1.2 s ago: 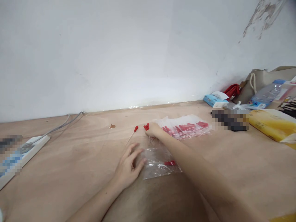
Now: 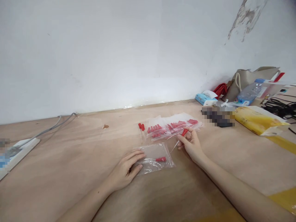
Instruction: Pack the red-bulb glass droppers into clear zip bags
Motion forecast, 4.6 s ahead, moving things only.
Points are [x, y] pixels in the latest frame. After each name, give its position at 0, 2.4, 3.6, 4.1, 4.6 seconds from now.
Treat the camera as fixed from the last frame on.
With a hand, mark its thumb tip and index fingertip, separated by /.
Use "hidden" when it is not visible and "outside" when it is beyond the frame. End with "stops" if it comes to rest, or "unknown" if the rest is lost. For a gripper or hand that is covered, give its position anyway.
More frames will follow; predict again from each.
clear zip bag of droppers: [154, 158] [151, 160] [154, 158] [154, 160] [148, 162]
red-bulb glass dropper: [144, 131] [140, 131] [157, 156] hidden hidden
right hand: [178, 134]/[184, 129] [141, 130]/[141, 124] [168, 151]/[166, 151] [155, 136]/[152, 137] [136, 131]/[135, 125]

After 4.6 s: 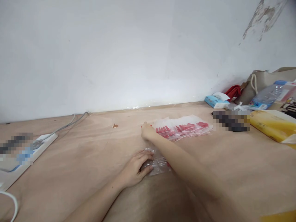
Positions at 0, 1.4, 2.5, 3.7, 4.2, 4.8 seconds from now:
clear zip bag of droppers: [158, 162] [164, 159] [162, 160] hidden [166, 161] [165, 161]
red-bulb glass dropper: [145, 131] [172, 154] hidden hidden hidden hidden
red-bulb glass dropper: [154, 132] [154, 132] [152, 131] [193, 143] [189, 146] [168, 156]
left hand: [152, 166]/[155, 162] [153, 167]/[156, 153] [153, 168]/[158, 156] unknown
right hand: [145, 132]/[144, 125] [175, 151]/[174, 151] [149, 129]/[150, 125] [197, 135]/[198, 132] [191, 141]/[196, 141] [175, 155]/[172, 154]

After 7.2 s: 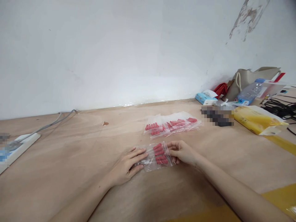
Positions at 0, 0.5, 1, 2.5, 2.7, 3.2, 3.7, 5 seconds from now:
clear zip bag of droppers: [155, 157] [143, 164] [134, 146] [139, 130] [139, 130] [139, 129] [136, 131] [107, 135]
clear zip bag of droppers: [152, 125] [152, 125] [152, 125] [152, 125] [152, 125] [152, 125] [152, 125] [139, 128]
left hand: [142, 165]/[149, 155] [129, 152]/[137, 147] [133, 157]/[138, 145] [130, 141]/[133, 140] [131, 141]/[132, 142] [129, 141]/[131, 141] [127, 142]/[128, 143] [135, 143]/[138, 138]
right hand: [163, 154]/[161, 153] [170, 145]/[170, 146] [152, 135]/[147, 127] [150, 135]/[151, 138] [150, 135]/[152, 139] [132, 140]/[135, 141] [140, 136]/[142, 138] [150, 137]/[144, 134]

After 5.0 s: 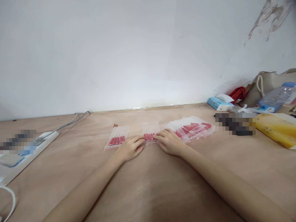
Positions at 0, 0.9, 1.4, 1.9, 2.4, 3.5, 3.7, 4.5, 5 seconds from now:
clear zip bag of droppers: [150, 134] [151, 133] [151, 133] [150, 134] [151, 134] [122, 136] [122, 135] [122, 138] [122, 138]
clear zip bag of droppers: hidden hidden [172, 131] [172, 131] [172, 131] [156, 133] [153, 135] [156, 134] [156, 133]
left hand: [144, 146]/[147, 142] [143, 143]/[146, 143] [144, 143]/[147, 143] [143, 144]/[144, 145] [142, 144]/[143, 146] [113, 150]/[112, 144] [127, 157]/[131, 146] [151, 145]/[153, 142] [148, 143]/[151, 143]
right hand: [159, 142]/[153, 138] [164, 138]/[163, 141] [149, 141]/[149, 142] [150, 142]/[151, 145] [162, 138]/[162, 140] [148, 150]/[148, 141] [151, 150]/[150, 136] [163, 141]/[159, 140] [166, 139]/[165, 141]

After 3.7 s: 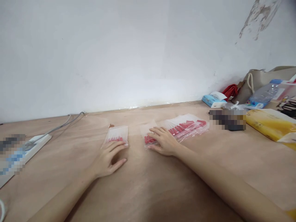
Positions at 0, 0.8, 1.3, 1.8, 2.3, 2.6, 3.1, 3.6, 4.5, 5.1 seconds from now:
clear zip bag of droppers: [150, 134] [152, 134] [152, 133] [152, 134] [151, 133] [151, 133] [145, 133] [146, 131] [121, 137] [122, 135]
clear zip bag of droppers: hidden hidden [173, 128] [173, 128] [173, 128] [173, 128] [173, 128] [173, 128] [153, 134] [155, 134]
left hand: [125, 158]/[128, 146] [148, 145]/[150, 142] [145, 143]/[148, 142] [145, 143]/[148, 143] [145, 142]/[147, 144] [143, 141]/[146, 143] [135, 141]/[137, 142] [143, 137]/[145, 135] [121, 148]/[120, 143] [147, 144]/[149, 145]
right hand: [148, 149]/[147, 136] [160, 140]/[156, 139] [163, 138]/[161, 140] [158, 141]/[157, 141] [149, 142]/[150, 144] [156, 140]/[156, 141] [167, 132]/[171, 134] [187, 131]/[181, 123] [152, 143]/[147, 132] [160, 142]/[159, 141]

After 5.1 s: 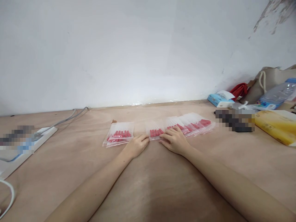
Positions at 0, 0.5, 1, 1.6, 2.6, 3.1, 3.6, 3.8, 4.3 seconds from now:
clear zip bag of droppers: [157, 130] [155, 130] [153, 131] [151, 131] [134, 127] [134, 130] stops
clear zip bag of droppers: [174, 125] [174, 125] [174, 125] [174, 125] [167, 127] [159, 130] stops
left hand: [149, 140]/[151, 141] [146, 139]/[149, 139] [147, 140]/[148, 141] [143, 139]/[145, 141] [127, 132]/[133, 128] [144, 146]/[148, 141] [152, 138]/[153, 138] [150, 139]/[151, 140] [150, 139]/[151, 141]
right hand: [162, 139]/[161, 138] [167, 135]/[167, 138] [157, 138]/[157, 140] [160, 136]/[161, 139] [168, 138]/[163, 134] [172, 139]/[165, 135] [171, 136]/[168, 137] [169, 136]/[167, 137] [159, 138]/[158, 140]

